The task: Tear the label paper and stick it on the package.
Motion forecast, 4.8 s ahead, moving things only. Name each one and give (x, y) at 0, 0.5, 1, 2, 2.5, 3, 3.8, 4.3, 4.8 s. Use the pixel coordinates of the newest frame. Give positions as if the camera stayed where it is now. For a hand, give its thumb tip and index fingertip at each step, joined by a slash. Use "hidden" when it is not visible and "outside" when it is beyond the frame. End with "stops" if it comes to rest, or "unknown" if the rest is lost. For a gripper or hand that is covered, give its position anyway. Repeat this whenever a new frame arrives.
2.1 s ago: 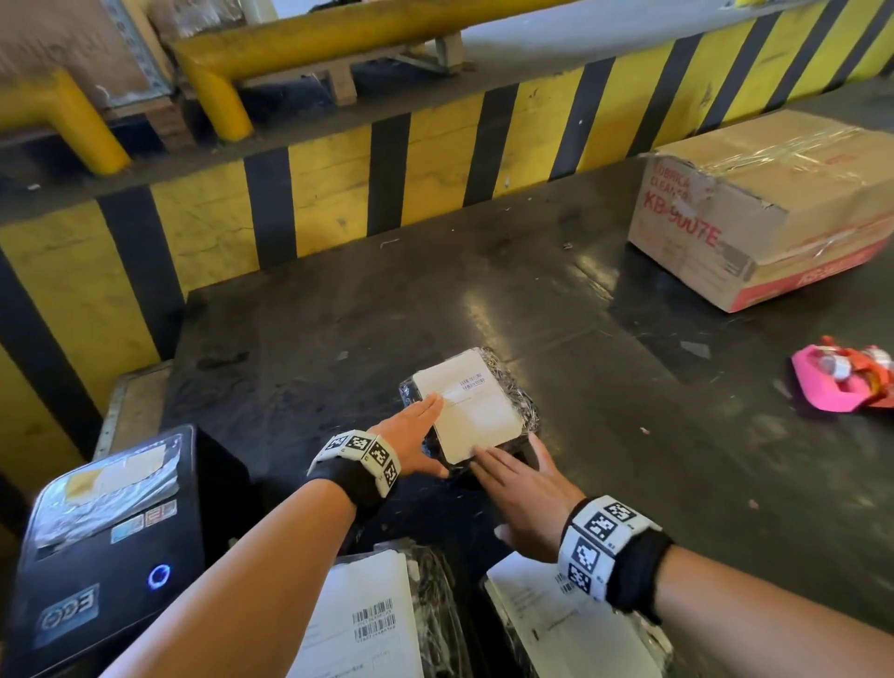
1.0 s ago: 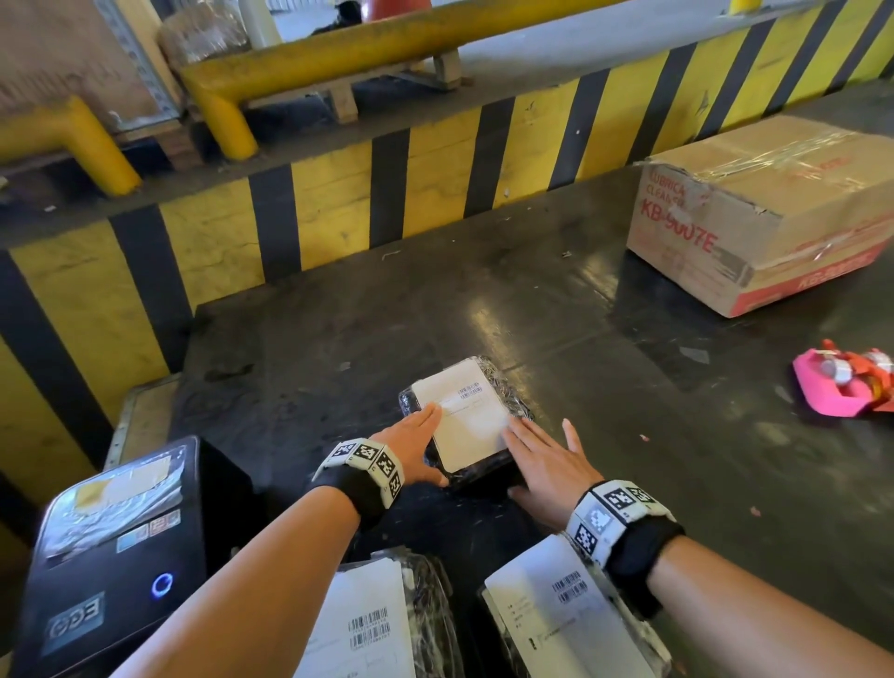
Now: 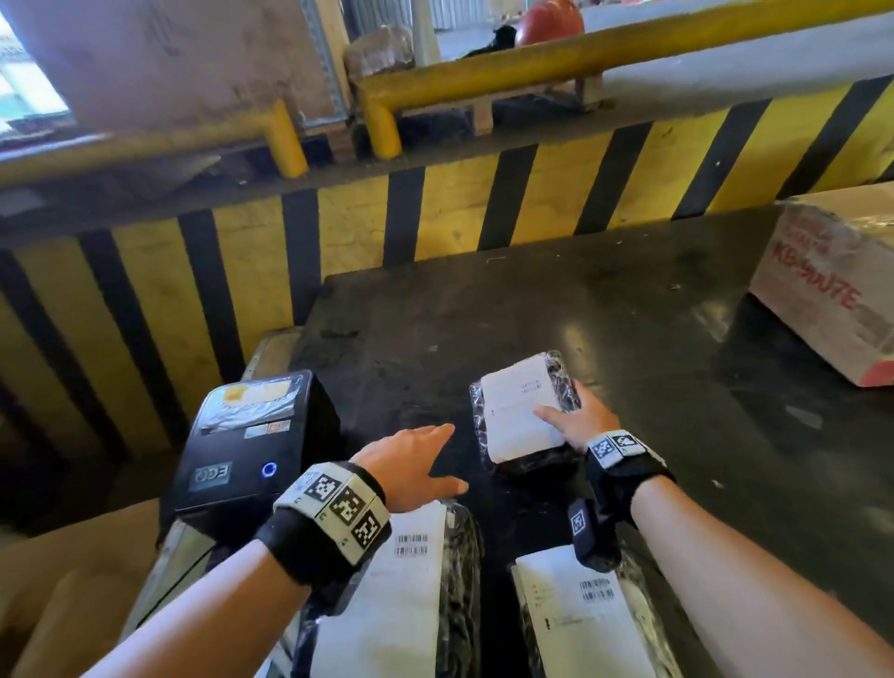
black plastic-wrapped package: (525, 411) (570, 529) outside outside stops
left hand: (466, 481)/(452, 418) (455, 626)/(444, 527) outside/(407, 605) (268, 548)/(262, 490) outside/(155, 620) outside (115, 661)/(150, 634) (82, 624)/(113, 579) (34, 577)/(13, 586)
right hand: (536, 409)/(563, 382) (604, 501)/(649, 457) (591, 632)/(638, 578) (301, 471)/(334, 398) (167, 657)/(217, 606) outside (123, 676)/(129, 644) outside/(75, 653) (114, 629)/(88, 655)

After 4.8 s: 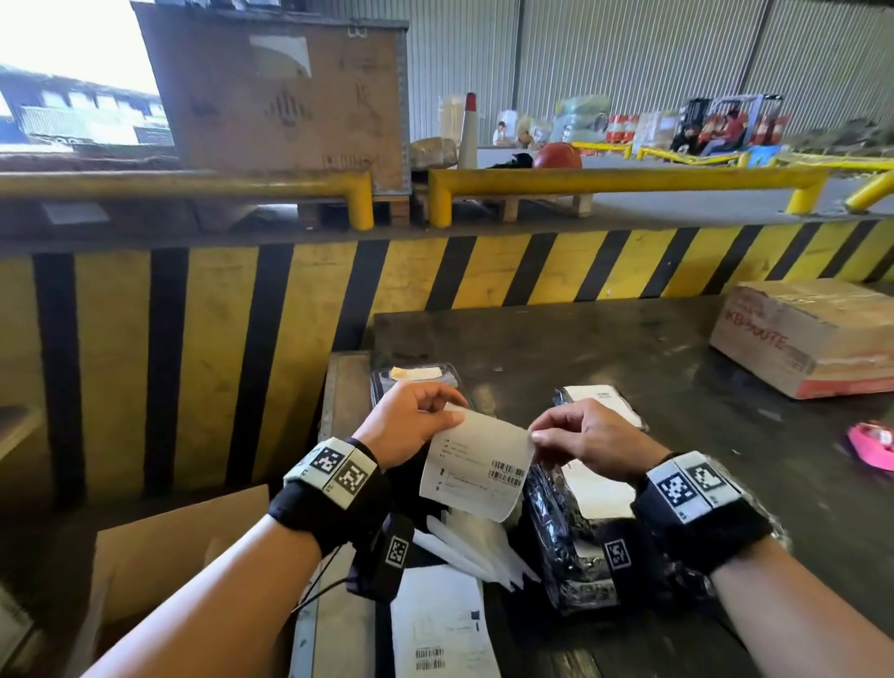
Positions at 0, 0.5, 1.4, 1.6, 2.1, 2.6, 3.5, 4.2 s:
white shipping label: (476, 464) (469, 466) (532, 461) (512, 460) (508, 423) (472, 343) (327, 483) (447, 432)
label backing paper: hidden hidden hidden hidden hidden (570, 362) (475, 502) (476, 532)
left hand: (461, 413)/(468, 410) (457, 408)/(464, 404) (497, 401)/(497, 413) (487, 401)/(489, 408) (473, 373)/(482, 368) (415, 334)/(423, 329) (309, 420)/(316, 414) (434, 365)/(441, 368)
right hand: (532, 436)/(526, 447) (528, 434)/(524, 450) (493, 417)/(492, 421) (498, 415)/(506, 421) (509, 385)/(511, 377) (615, 367)/(618, 356) (467, 468)/(463, 461) (446, 424)/(456, 417)

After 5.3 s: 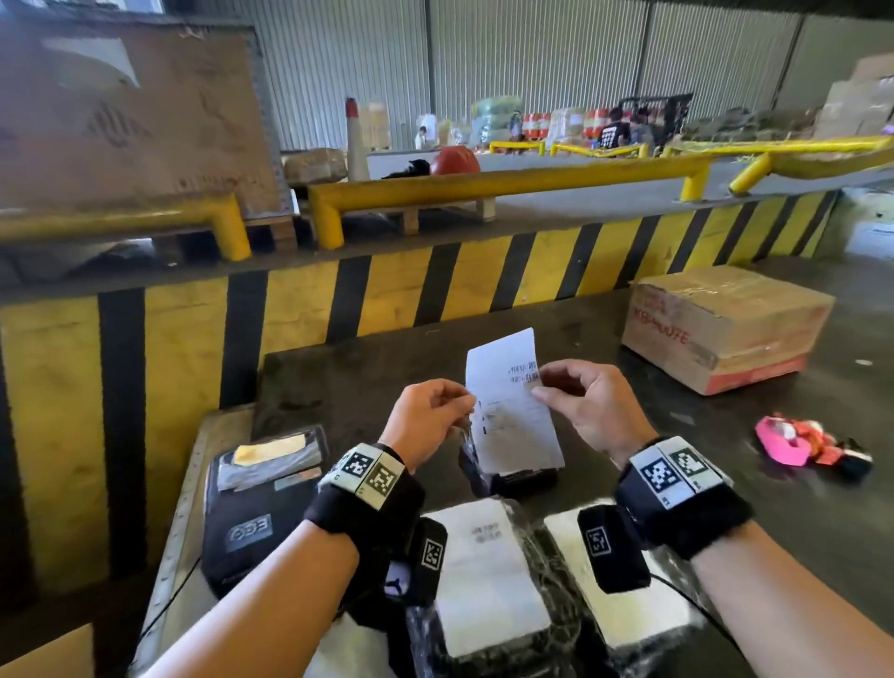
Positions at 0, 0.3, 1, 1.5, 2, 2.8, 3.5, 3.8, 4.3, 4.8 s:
white shipping label: (511, 403) (546, 361) (514, 413) (510, 437) (511, 441) stops
left hand: (470, 395)/(470, 396) (516, 361)/(515, 363) (490, 413)/(487, 407) (487, 442)/(484, 438) (488, 447)/(480, 441) (494, 451)/(483, 429) (499, 465)/(485, 443) (501, 464)/(489, 430) (496, 485)/(499, 447) (494, 484)/(499, 447)
right hand: (533, 388)/(532, 376) (566, 349)/(565, 338) (530, 406)/(524, 398) (527, 433)/(523, 425) (524, 434)/(520, 423) (529, 421)/(528, 425) (537, 443)/(551, 448) (541, 450)/(555, 457) (489, 429)/(480, 425) (509, 421)/(507, 414)

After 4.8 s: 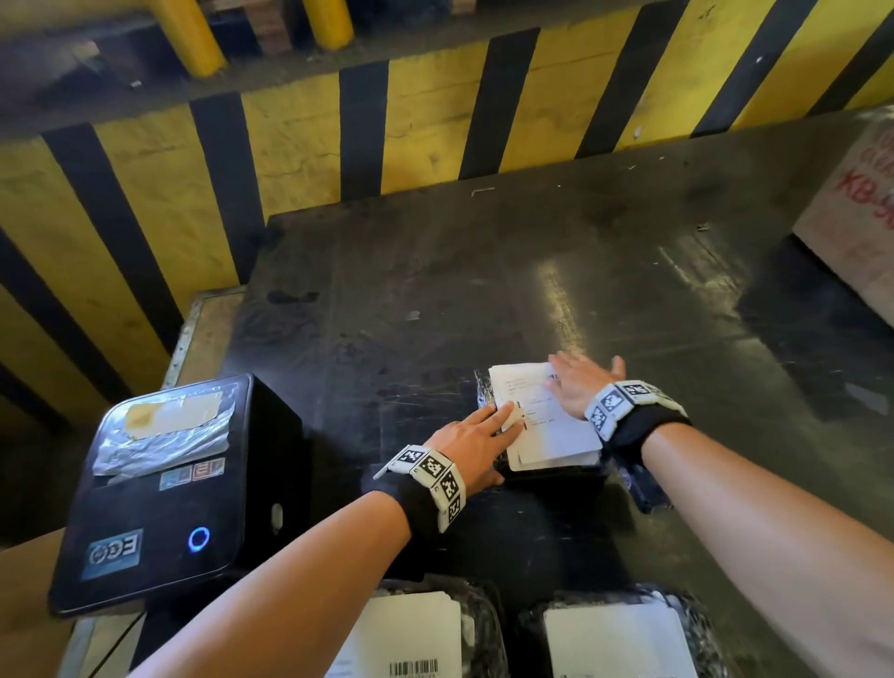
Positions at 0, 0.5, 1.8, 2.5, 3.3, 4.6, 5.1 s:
black plastic-wrapped package: (545, 419) (545, 419) (543, 412) (545, 410) (547, 416) (551, 411) (768, 537)
white shipping label: (543, 412) (541, 412) (546, 407) (545, 404) (547, 410) (546, 407) (764, 533)
left hand: (501, 474)/(522, 416) (500, 472)/(517, 403) (519, 469)/(523, 394) (518, 468)/(522, 395) (517, 466)/(522, 394) (472, 436)/(457, 357) outside/(449, 645)
right hand: (548, 375)/(552, 356) (569, 421)/(569, 388) (593, 482)/(584, 417) (551, 476)/(546, 410) (519, 359)/(546, 376) (567, 401)/(599, 354) (862, 568)/outside

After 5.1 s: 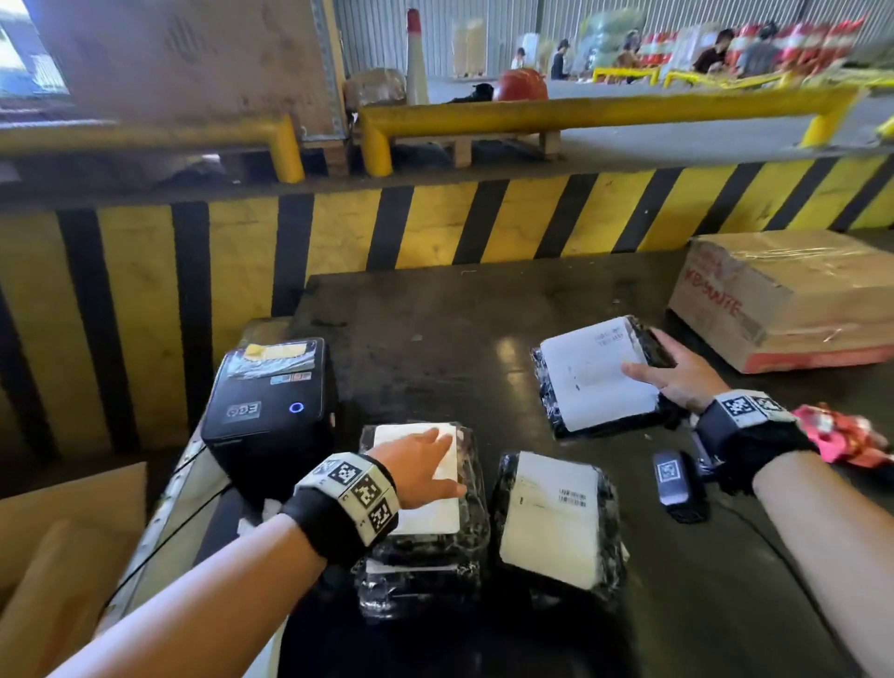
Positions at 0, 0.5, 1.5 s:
black plastic-wrapped package: (601, 376) (557, 492) (564, 498)
white shipping label: (598, 372) (555, 487) (568, 491)
left hand: (464, 484)/(451, 431) (453, 564)/(442, 483) (448, 568)/(442, 489)
right hand: (624, 363)/(645, 330) (580, 478)/(602, 462) (615, 586)/(600, 496)

